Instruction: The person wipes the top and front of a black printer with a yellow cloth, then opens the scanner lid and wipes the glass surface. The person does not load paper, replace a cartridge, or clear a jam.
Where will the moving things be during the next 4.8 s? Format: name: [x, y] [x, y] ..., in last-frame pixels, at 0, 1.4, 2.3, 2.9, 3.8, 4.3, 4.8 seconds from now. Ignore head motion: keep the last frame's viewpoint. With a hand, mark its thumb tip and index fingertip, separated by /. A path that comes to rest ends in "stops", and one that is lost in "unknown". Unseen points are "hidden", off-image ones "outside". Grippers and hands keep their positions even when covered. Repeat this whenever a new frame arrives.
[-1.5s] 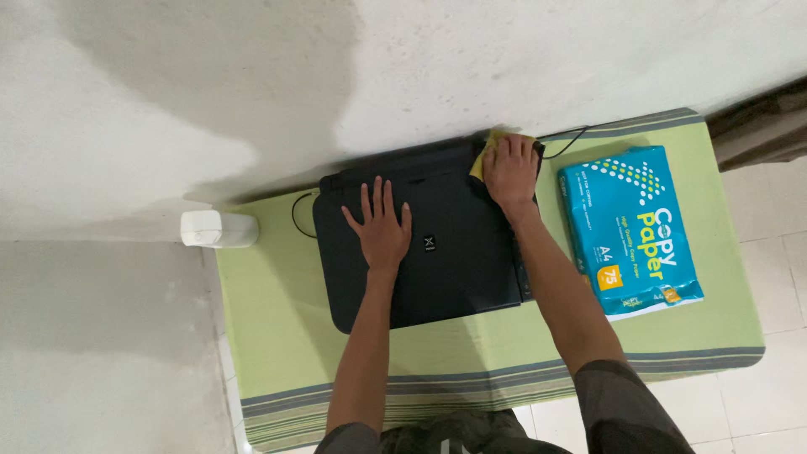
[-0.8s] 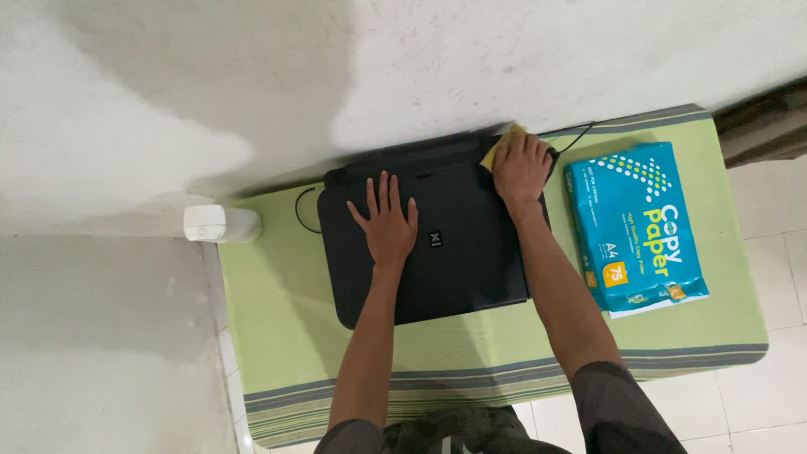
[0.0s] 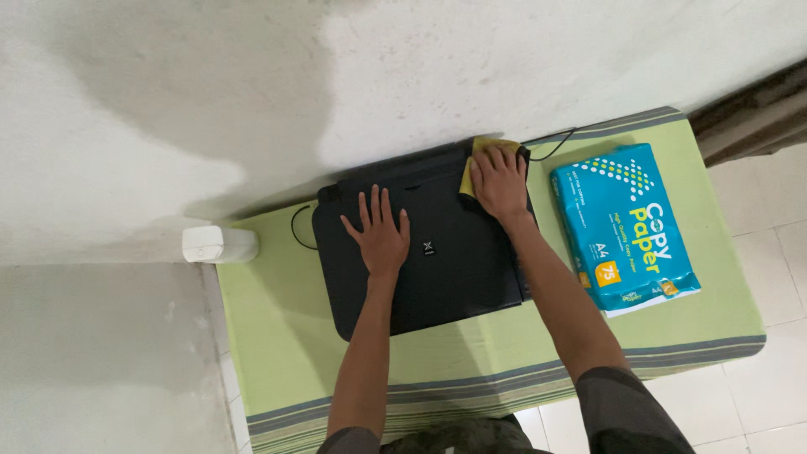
yellow cloth: [487, 161] [481, 163] [483, 166] [501, 167] [405, 194] [418, 178] [355, 197]
left hand: [402, 212]/[384, 190] [401, 212]/[384, 190] [402, 212]/[384, 189] [402, 212]/[384, 190] [388, 210]/[387, 193] [434, 188]/[431, 163] [384, 201]/[361, 181]
right hand: [474, 167]/[478, 154] [468, 171]/[474, 156] [470, 178]/[474, 156] [501, 164]/[506, 151] [415, 191]/[413, 170] [449, 189]/[448, 166] [450, 185]/[449, 169]

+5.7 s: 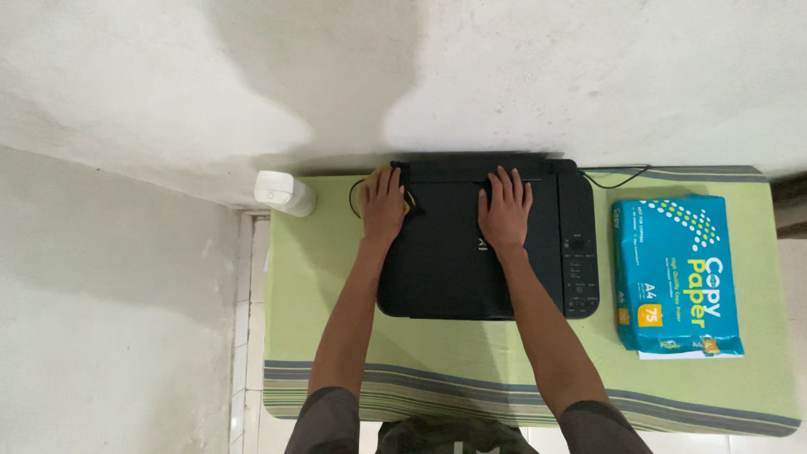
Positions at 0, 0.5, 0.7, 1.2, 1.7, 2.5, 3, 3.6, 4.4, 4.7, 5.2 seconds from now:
left hand: [403, 189]/[395, 169] [411, 180]/[403, 159] [409, 183]/[399, 163] [409, 180]/[407, 163] [406, 180]/[399, 161] [408, 175]/[403, 160] [407, 185]/[400, 168] [406, 170]/[400, 159] [415, 182]/[401, 165] [418, 180]/[401, 161] [410, 181]/[393, 165]

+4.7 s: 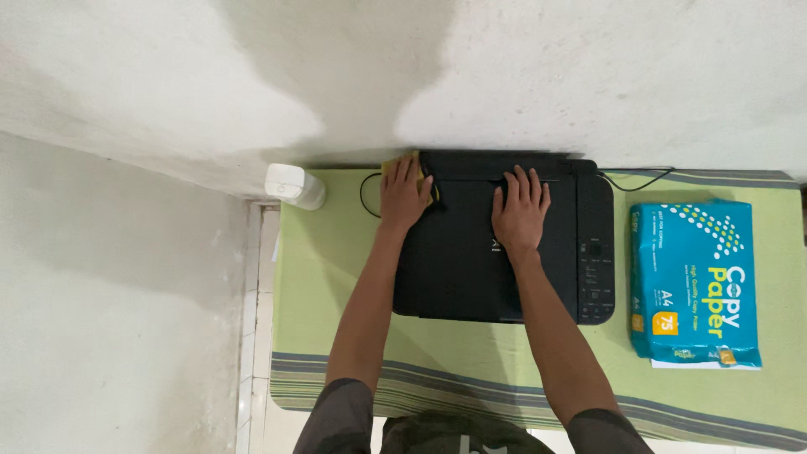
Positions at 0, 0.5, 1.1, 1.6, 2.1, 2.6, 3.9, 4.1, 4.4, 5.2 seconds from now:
yellow cloth: [406, 177] [409, 179] [407, 180] [407, 175] [408, 174] [410, 175] [424, 188] [440, 190] stops
left hand: [430, 179]/[414, 159] [422, 179]/[406, 163] [424, 181]/[408, 165] [414, 171]/[391, 165] [417, 176]/[407, 162] [423, 177]/[409, 159] [448, 204]/[444, 182] [464, 208]/[465, 185] [467, 206]/[466, 183] [467, 205]/[454, 180]
right hand: [499, 191]/[508, 175] [498, 191]/[509, 175] [498, 191]/[508, 175] [499, 191]/[509, 175] [498, 192]/[508, 176] [497, 192]/[507, 176] [539, 194]/[554, 182] [517, 197]/[523, 189] [499, 195]/[499, 186] [506, 174]/[515, 151]

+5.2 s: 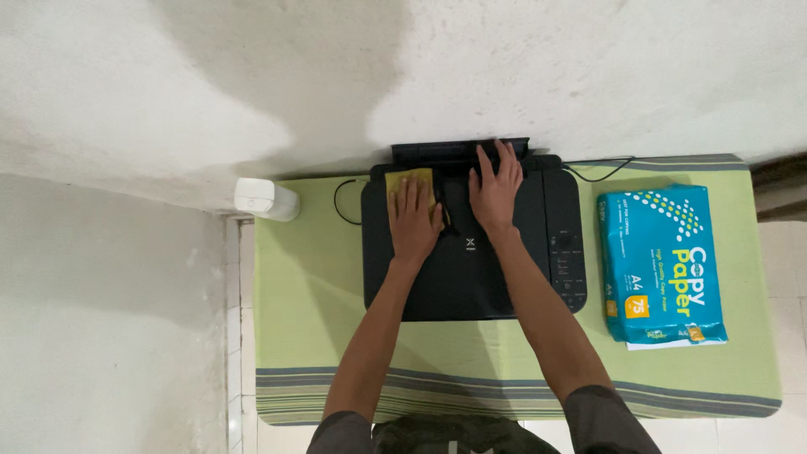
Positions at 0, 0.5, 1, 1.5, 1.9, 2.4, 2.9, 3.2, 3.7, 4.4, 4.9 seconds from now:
yellow cloth: [411, 190] [434, 185] [443, 182] [433, 182] [446, 181] [455, 180] [466, 176] [465, 176] [457, 173] [443, 178] [462, 178]
left hand: [439, 204]/[423, 180] [460, 193]/[451, 170] [405, 210]/[398, 195] stops
right hand: [473, 171]/[480, 148] [463, 207]/[467, 187] [437, 191]/[439, 172] [424, 186]/[430, 170] [435, 182]/[447, 169] [441, 183]/[456, 166] [459, 180]/[468, 168] [460, 180]/[466, 172] [454, 175]/[461, 168] [439, 181]/[445, 171] [459, 183]/[462, 173]

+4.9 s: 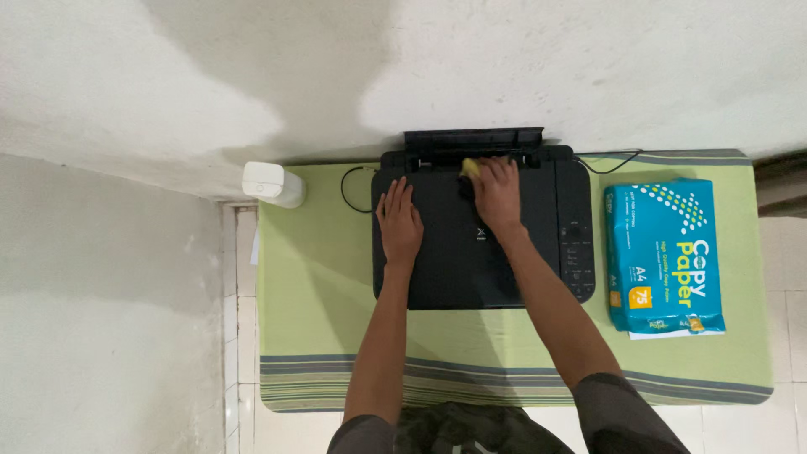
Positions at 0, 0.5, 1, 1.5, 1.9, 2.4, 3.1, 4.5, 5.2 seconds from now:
yellow cloth: [477, 169] [492, 167] [482, 163] [488, 162] [519, 142] [464, 151] [496, 145] [426, 155] [503, 149]
right hand: [473, 175]/[477, 164] [482, 185]/[486, 166] [469, 178]/[474, 161] [475, 173]/[483, 159] [520, 162]/[523, 149] [455, 172]/[458, 156] [489, 152]/[498, 139] [415, 170]/[420, 161] [493, 166]/[497, 159]

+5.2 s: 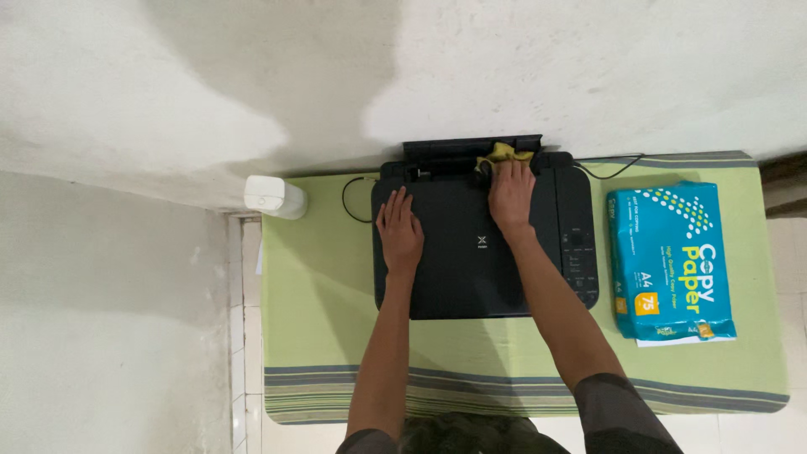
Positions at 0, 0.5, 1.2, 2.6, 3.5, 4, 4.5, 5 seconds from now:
yellow cloth: [503, 156] [475, 159] [491, 163] [516, 162] [469, 163] [477, 163] [453, 160] [448, 160]
left hand: [411, 214]/[409, 196] [411, 213]/[408, 197] [415, 211]/[412, 197] [477, 214]/[470, 195] [459, 202]/[451, 183] [492, 187]/[478, 164] [446, 176]/[442, 158] [445, 169]/[438, 165]
right hand: [494, 174]/[498, 167] [460, 178]/[471, 168] [477, 183]/[484, 168] [518, 176]/[531, 168] [461, 173]/[467, 165] [504, 181]/[506, 172] stops

